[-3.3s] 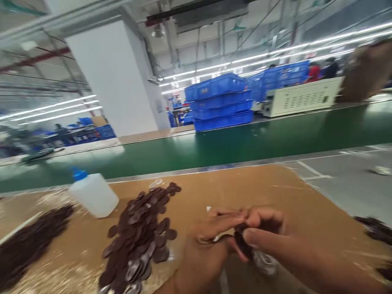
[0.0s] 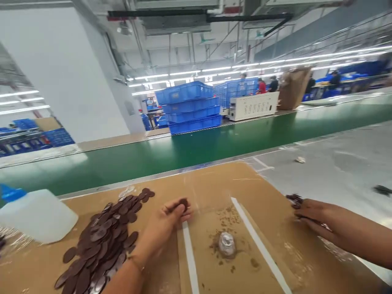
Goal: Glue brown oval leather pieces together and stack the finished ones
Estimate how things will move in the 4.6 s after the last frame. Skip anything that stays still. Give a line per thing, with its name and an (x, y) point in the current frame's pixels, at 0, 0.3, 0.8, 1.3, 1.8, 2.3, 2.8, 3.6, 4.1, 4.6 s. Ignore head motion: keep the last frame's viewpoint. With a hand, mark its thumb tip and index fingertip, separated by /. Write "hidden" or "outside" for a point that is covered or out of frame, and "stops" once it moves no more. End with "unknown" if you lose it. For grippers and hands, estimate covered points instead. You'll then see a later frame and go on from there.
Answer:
brown oval piece: (183, 203) (184, 203) (179, 208) (185, 204) (186, 205) (200, 215) (205, 219) (204, 220) (188, 212) (199, 214)
small brown piece with thin legs: (296, 206) (235, 193) (221, 228) (221, 226) (222, 231) (218, 206) (210, 209) (207, 209) (210, 205) (207, 207)
left hand: (189, 204)/(187, 200) (191, 205)/(189, 205) (186, 208)/(184, 204) (191, 207)/(186, 199) (191, 208)/(186, 199) (204, 222)/(201, 206) (210, 229)/(206, 210) (208, 228)/(204, 211) (190, 203)/(198, 212) (204, 220)/(203, 201)
right hand: (296, 214)/(291, 220) (238, 196)/(237, 196) (222, 228)/(222, 232) (223, 227)/(222, 230) (228, 233)/(226, 237) (219, 200)/(219, 202) (211, 206)/(210, 205) (210, 207)/(208, 207) (212, 201)/(211, 200) (210, 203)/(207, 203)

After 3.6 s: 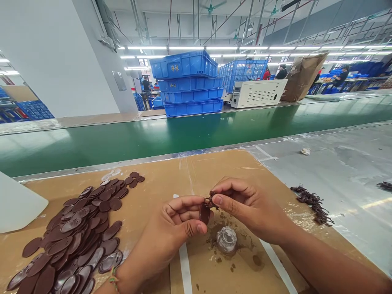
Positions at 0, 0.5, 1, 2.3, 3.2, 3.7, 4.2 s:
brown oval piece: (205, 214) (184, 202) (198, 207) (199, 209) (201, 214) stops
small brown piece with thin legs: (211, 202) (214, 197) (210, 199) (204, 206) hidden hidden (205, 212)
left hand: (210, 225)/(204, 202) (187, 192)/(196, 203) (206, 215)/(203, 190) (206, 216)/(204, 197) (209, 232)/(208, 204) unknown
right hand: (214, 200)/(212, 199) (217, 192)/(216, 191) (215, 195)/(210, 194) (205, 209)/(209, 214) unknown

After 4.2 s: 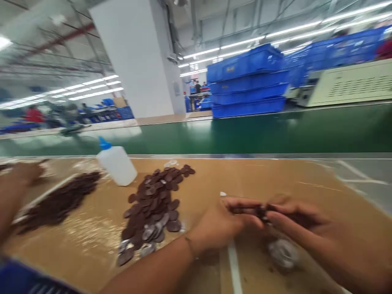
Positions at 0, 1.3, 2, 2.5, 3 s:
left hand: (277, 228)/(269, 207) (273, 219)/(270, 202) stops
right hand: (271, 220)/(273, 224) (272, 212)/(274, 219) stops

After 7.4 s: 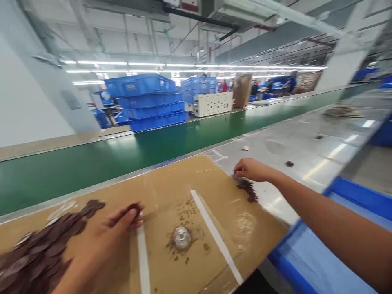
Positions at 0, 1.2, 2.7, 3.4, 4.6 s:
brown oval piece: (135, 209) (122, 214) (135, 211) (151, 226) (150, 227)
small brown piece with thin legs: (236, 176) (169, 229) (173, 223) (148, 222) (148, 222)
left hand: (141, 210)/(142, 206) (134, 207)/(134, 206) (141, 216)/(138, 203) (154, 238)/(155, 214) (154, 229)/(155, 214)
right hand: (230, 173)/(234, 174) (167, 230)/(168, 234) (175, 225)/(173, 230) (151, 219)/(149, 218) (148, 219)/(151, 220)

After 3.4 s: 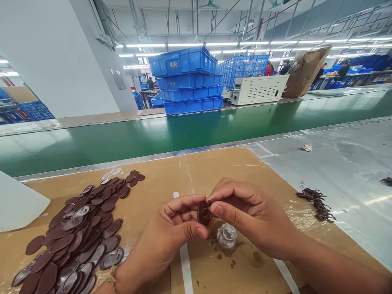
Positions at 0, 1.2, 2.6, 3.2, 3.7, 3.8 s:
brown oval piece: (203, 212) (201, 214) (197, 213) (196, 216) (197, 219) (197, 219)
small brown piece with thin legs: (209, 210) (205, 209) (204, 209) (203, 211) (200, 214) (201, 214)
left hand: (211, 229)/(206, 200) (209, 218)/(204, 199) (203, 209)/(195, 203) (200, 213)/(190, 209) stops
right hand: (213, 207)/(209, 206) (207, 205)/(209, 207) (203, 206)/(209, 215) (204, 210)/(211, 223) (201, 213)/(209, 226) (201, 214)/(210, 227)

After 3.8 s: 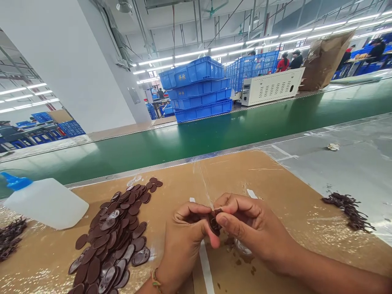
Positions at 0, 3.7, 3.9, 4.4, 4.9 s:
left hand: (217, 218)/(208, 215) (225, 234)/(213, 223) (222, 230)/(214, 218) (226, 237)/(217, 213) (223, 228)/(209, 219)

